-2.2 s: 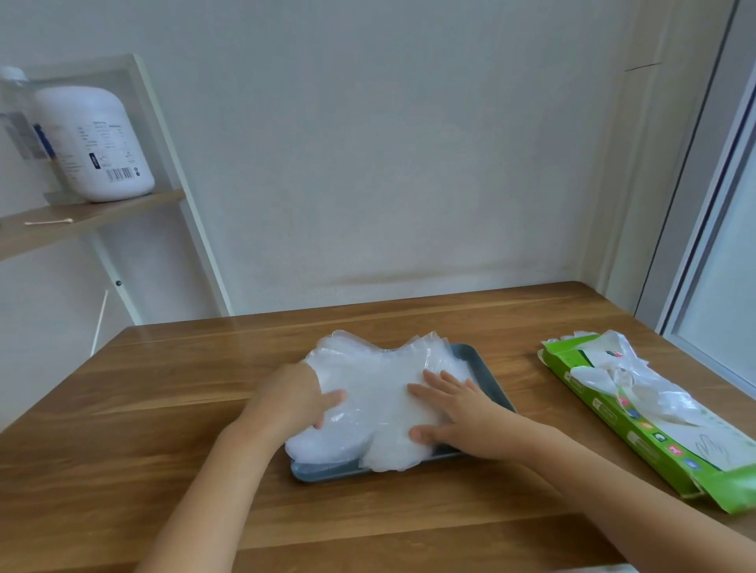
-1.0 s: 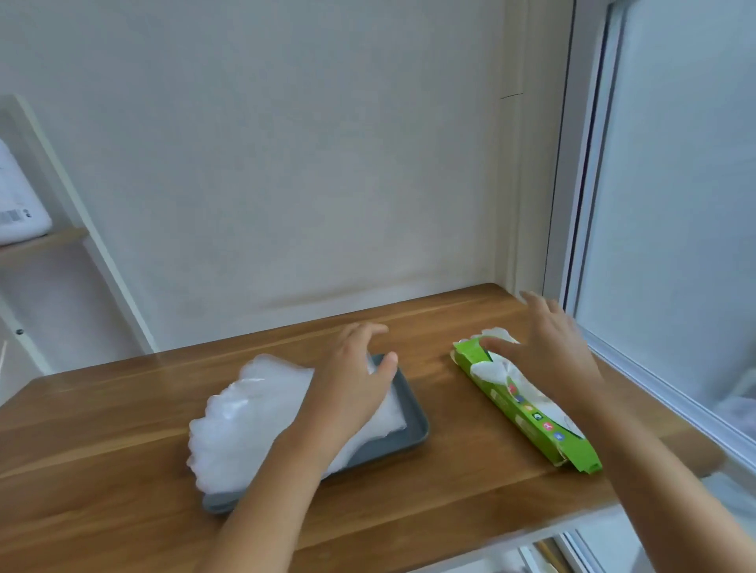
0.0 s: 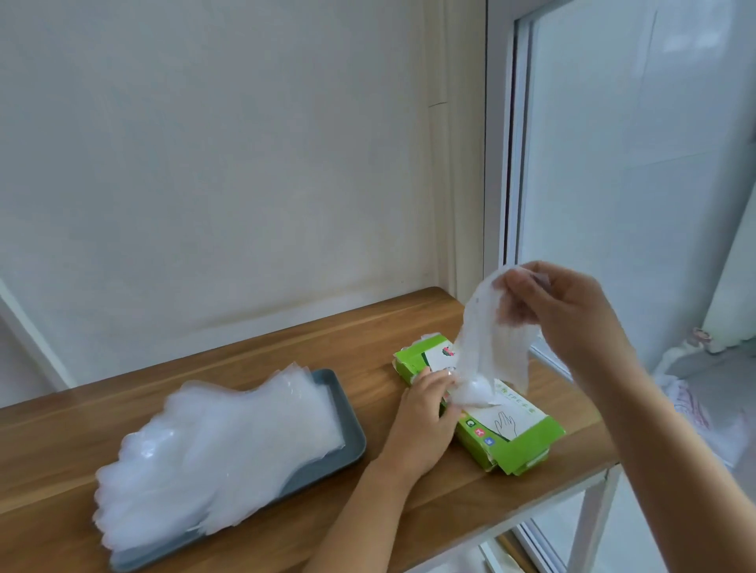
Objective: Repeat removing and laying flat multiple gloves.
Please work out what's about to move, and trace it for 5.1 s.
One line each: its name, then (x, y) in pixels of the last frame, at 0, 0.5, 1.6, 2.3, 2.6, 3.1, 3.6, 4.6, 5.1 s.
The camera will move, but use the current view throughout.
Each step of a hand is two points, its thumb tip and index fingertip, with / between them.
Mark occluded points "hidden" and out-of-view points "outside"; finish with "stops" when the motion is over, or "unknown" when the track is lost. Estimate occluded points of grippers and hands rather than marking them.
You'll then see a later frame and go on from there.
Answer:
clear plastic glove: (494, 331) (484, 428) (116, 357) (226, 438) (249, 438) (219, 446) stops
clear plastic glove: hidden hidden hidden (454, 391) (454, 391) (454, 391) (454, 391) (467, 386) (484, 369)
left hand: (456, 395)/(458, 375) (460, 404)/(440, 341) (68, 354)/(58, 345) (234, 447)/(245, 476) (248, 413)/(255, 390) (278, 446)/(249, 405) (270, 469)/(222, 419) (483, 398)/(443, 350) (485, 406)/(439, 352)
right hand: (503, 272)/(495, 293) (407, 371)/(440, 405) (181, 312)/(167, 306) (305, 400)/(279, 403) (305, 408)/(278, 410) (241, 414)/(232, 408) (265, 436)/(273, 399) (463, 375)/(458, 378) (505, 337)/(503, 344)

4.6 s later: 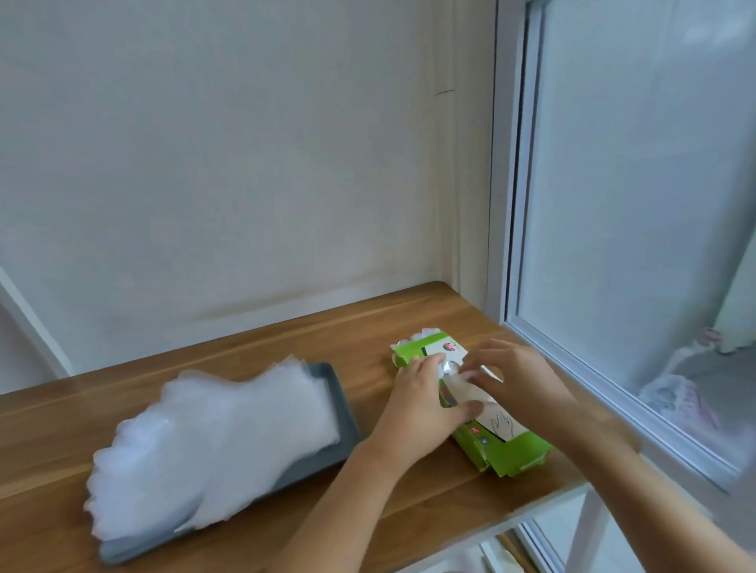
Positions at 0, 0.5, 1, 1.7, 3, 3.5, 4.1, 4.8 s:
clear plastic glove: (467, 384) (485, 367) (473, 384) (482, 371) (493, 338) (492, 358) (303, 373) (85, 355)
left hand: (482, 397)/(443, 346) (485, 405)/(439, 349) (481, 383)/(478, 355) (462, 385)/(462, 386) (497, 415)/(485, 415) (366, 337)/(403, 288) (261, 403)/(281, 388) (9, 326)/outside
right hand: (463, 373)/(458, 376) (507, 335)/(505, 342) (486, 377)/(499, 366) (500, 352)/(499, 345) (518, 293)/(529, 309) (385, 303)/(395, 312) (224, 330)/(233, 333) (167, 286)/(158, 287)

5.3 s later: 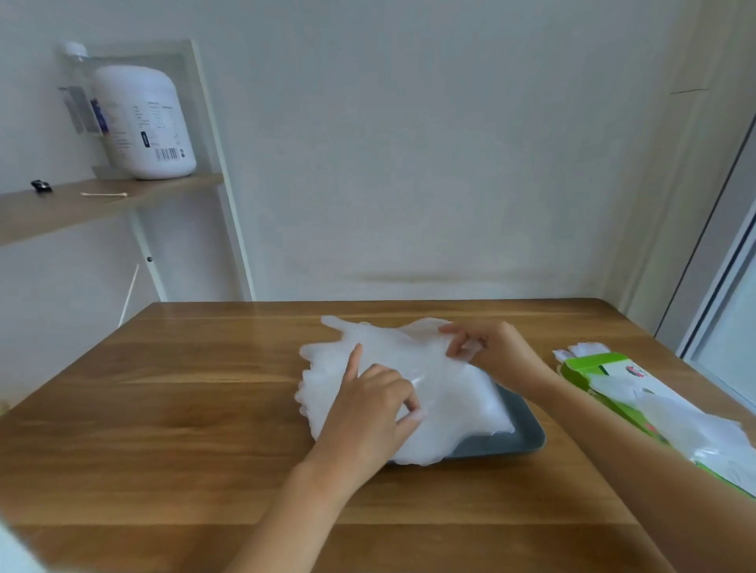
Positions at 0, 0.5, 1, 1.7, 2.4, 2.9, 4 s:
clear plastic glove: (402, 372) (427, 390) (399, 393) stops
clear plastic glove: (691, 428) (691, 428) (691, 428) (691, 428) (672, 430) (666, 422) outside
left hand: (434, 404)/(419, 415) (429, 361)/(419, 339) (448, 419)/(412, 361) (401, 414)/(366, 359) (665, 416)/(633, 373) (689, 437)/(638, 368) (630, 397)/(622, 369)
right hand: (462, 354)/(447, 353) (469, 381)/(461, 382) (421, 385)/(395, 367) (433, 394)/(441, 356) (667, 406)/(665, 402) (664, 406)/(669, 413) outside

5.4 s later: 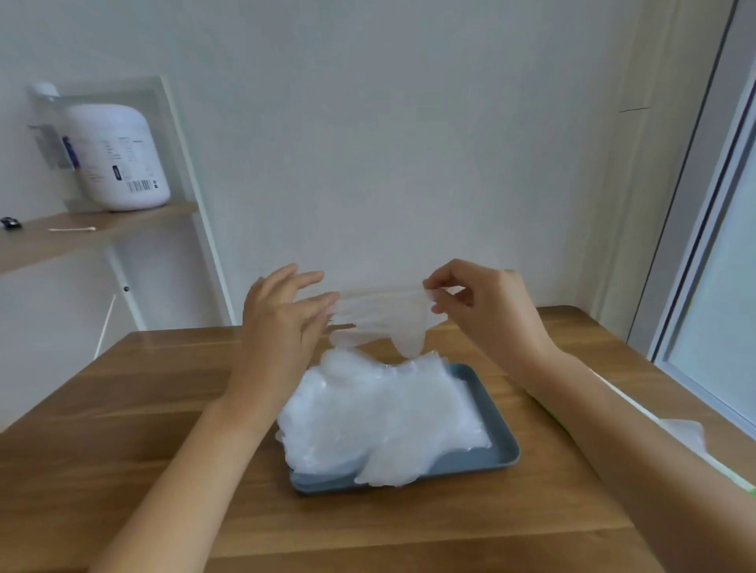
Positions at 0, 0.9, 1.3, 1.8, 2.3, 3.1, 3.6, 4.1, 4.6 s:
clear plastic glove: (380, 319) (387, 413) (380, 415) stops
clear plastic glove: (683, 435) (683, 435) (683, 435) (683, 435) (683, 435) (645, 433) (667, 425) (736, 392) (679, 403)
left hand: (327, 311)/(334, 299) (357, 366)/(373, 343) (406, 426)/(384, 383) (365, 450)/(372, 386) (377, 449)/(350, 387) (630, 426)/(608, 382) (668, 454)/(604, 383) (616, 443)/(608, 395) (599, 398)/(615, 385)
right hand: (437, 290)/(429, 289) (412, 418)/(404, 420) (405, 403)/(415, 413) (394, 421)/(391, 387) (417, 422)/(422, 383) (624, 426)/(626, 415) (656, 397)/(654, 408) (727, 310)/(731, 318) (650, 316)/(691, 371)

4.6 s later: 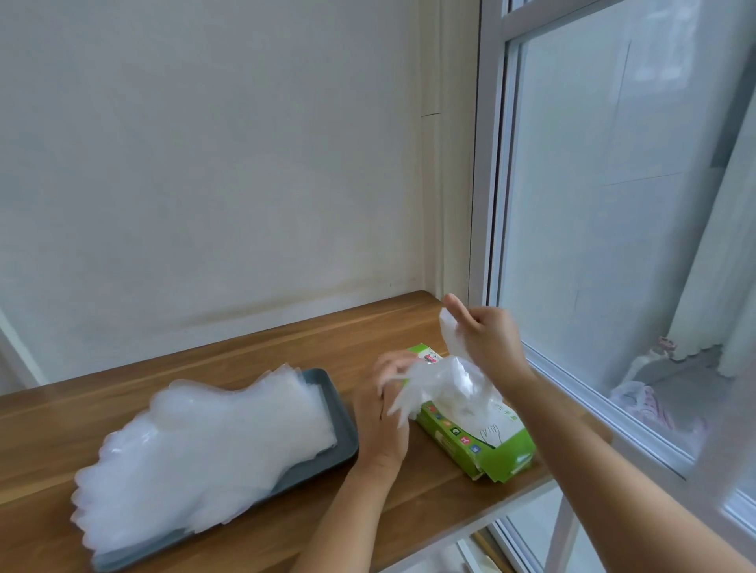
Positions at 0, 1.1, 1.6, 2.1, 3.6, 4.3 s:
clear plastic glove: (455, 366) (402, 351) (467, 309) (446, 314) (187, 405) (225, 433)
crumpled bunch of plastic gloves: (455, 396) (434, 414) (424, 393) (413, 398) stops
left hand: (409, 375)/(421, 360) (401, 383)/(413, 402) (395, 383)/(403, 404) (318, 368)/(324, 373) (154, 440)/(159, 427) (224, 405)/(225, 375)
right hand: (443, 293)/(476, 334) (407, 348)/(405, 347) (454, 242)/(463, 273) (386, 249)/(392, 256) (283, 362)/(259, 373) (303, 400)/(277, 414)

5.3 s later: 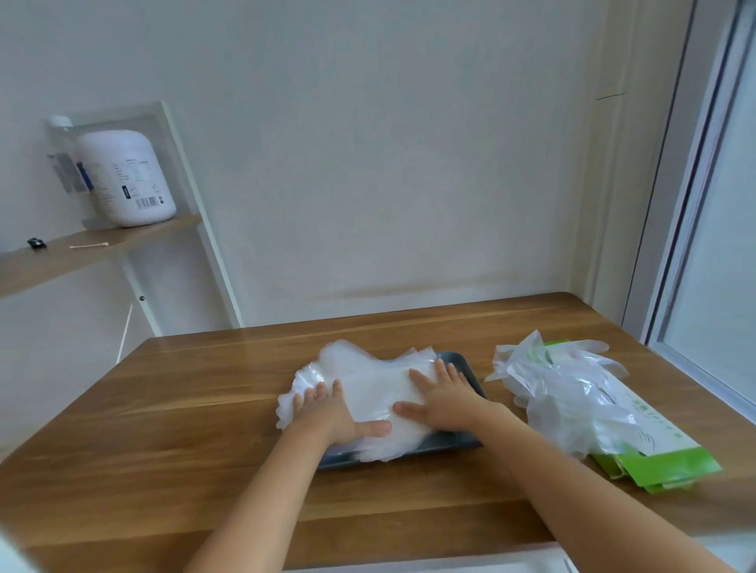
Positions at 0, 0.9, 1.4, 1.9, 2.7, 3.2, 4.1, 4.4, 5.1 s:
clear plastic glove: (567, 396) (580, 396) (613, 377) (601, 311) (434, 383) (350, 352) (375, 393) (384, 397) (369, 391)
crumpled bunch of plastic gloves: (567, 399) (567, 399) (575, 418) (576, 411) stops
left hand: (393, 420)/(336, 373) (591, 425)/(571, 386) (568, 434)/(573, 428) (628, 377)/(507, 296) (379, 356)/(391, 348) (315, 327)/(316, 326) (377, 381)/(364, 422) (371, 357)/(381, 361) (391, 406)/(368, 371)
right hand: (396, 405)/(410, 364) (587, 395)/(583, 385) (627, 318)/(626, 329) (564, 223)/(553, 208) (460, 309)/(430, 296) (350, 297)/(352, 297) (428, 394)/(428, 391) (426, 398)/(426, 397) (387, 392)/(381, 372)

